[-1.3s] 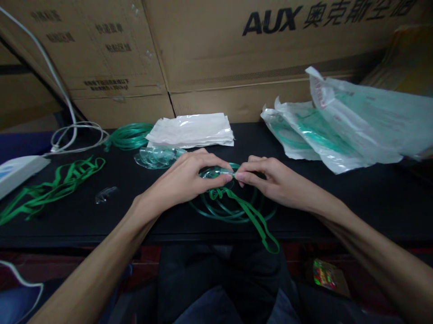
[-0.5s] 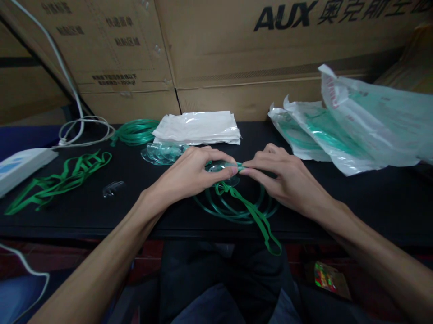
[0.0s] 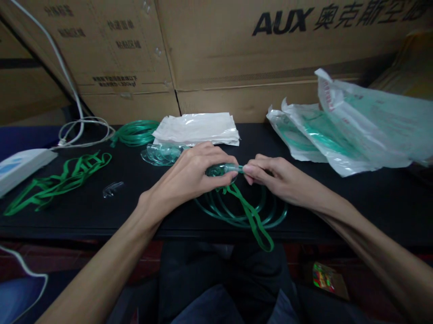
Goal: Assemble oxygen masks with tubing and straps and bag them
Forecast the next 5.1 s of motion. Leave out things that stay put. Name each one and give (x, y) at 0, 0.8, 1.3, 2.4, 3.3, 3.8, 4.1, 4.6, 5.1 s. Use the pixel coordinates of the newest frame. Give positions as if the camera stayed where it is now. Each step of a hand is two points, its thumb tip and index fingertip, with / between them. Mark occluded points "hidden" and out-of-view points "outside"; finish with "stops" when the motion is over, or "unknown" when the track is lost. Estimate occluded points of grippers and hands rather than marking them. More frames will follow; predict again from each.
clear green oxygen mask: (218, 171) (183, 164) (167, 186) (168, 181) stops
coil of green tubing: (241, 199) (238, 194) (237, 195) (245, 186) (253, 199) (261, 197) (259, 194) (253, 158) (127, 112)
green elastic strap: (250, 214) (225, 208) (198, 225) stops
left hand: (235, 174)/(239, 168) (200, 159)/(205, 154) (171, 177)/(180, 172) (214, 163)/(220, 164) (247, 181)/(251, 171) (249, 174)/(248, 166) (255, 174)/(248, 162) (236, 120)/(238, 122) (112, 100)/(110, 104)
right hand: (242, 168)/(251, 187) (245, 165)/(244, 172) (255, 205)/(245, 187) (280, 177)/(268, 175) (258, 174)/(254, 164) (264, 167)/(253, 158) (267, 164)/(255, 160) (263, 122)/(261, 112) (278, 129)/(269, 134)

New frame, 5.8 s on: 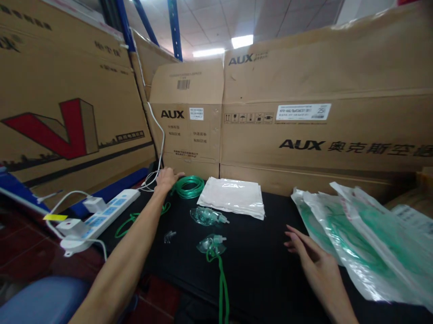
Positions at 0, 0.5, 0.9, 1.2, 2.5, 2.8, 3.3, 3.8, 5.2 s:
clear green oxygen mask: (212, 245) (211, 245) (238, 255) (265, 280) (275, 283) (281, 283) (282, 277) (278, 281) hidden
green elastic strap: (223, 284) (223, 284) (219, 297) (237, 299) (267, 289) (253, 288) (235, 273) (232, 272) (151, 212)
left hand: (182, 171)/(176, 169) (203, 236)/(196, 261) (236, 268)/(236, 270) (246, 274)/(241, 276) (264, 277)/(264, 283) (252, 274)/(247, 284) (248, 269)/(242, 283) (263, 282)/(261, 291) (155, 202)/(148, 211)
right hand: (291, 236)/(287, 228) (218, 256)/(212, 233) (234, 270)/(237, 241) (254, 286)/(251, 245) (268, 287)/(260, 269) (273, 290)/(266, 275) (277, 282)/(277, 265) (272, 289)/(269, 265) unknown

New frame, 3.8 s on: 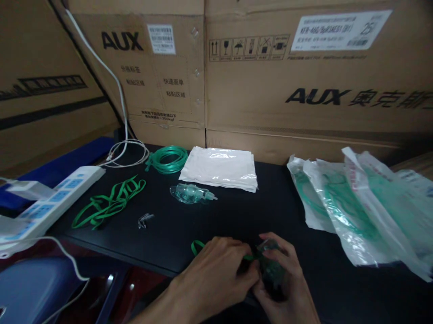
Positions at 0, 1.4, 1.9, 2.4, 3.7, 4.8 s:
clear green oxygen mask: (272, 266) hidden hidden (277, 251) (245, 252) (243, 253)
green elastic strap: (220, 252) (115, 196) (111, 202) (120, 192) stops
left hand: (254, 266)/(251, 274) (117, 184)/(114, 194) (124, 198)/(107, 192) (130, 190)/(122, 180) (249, 260)/(251, 253) (244, 243)/(251, 243)

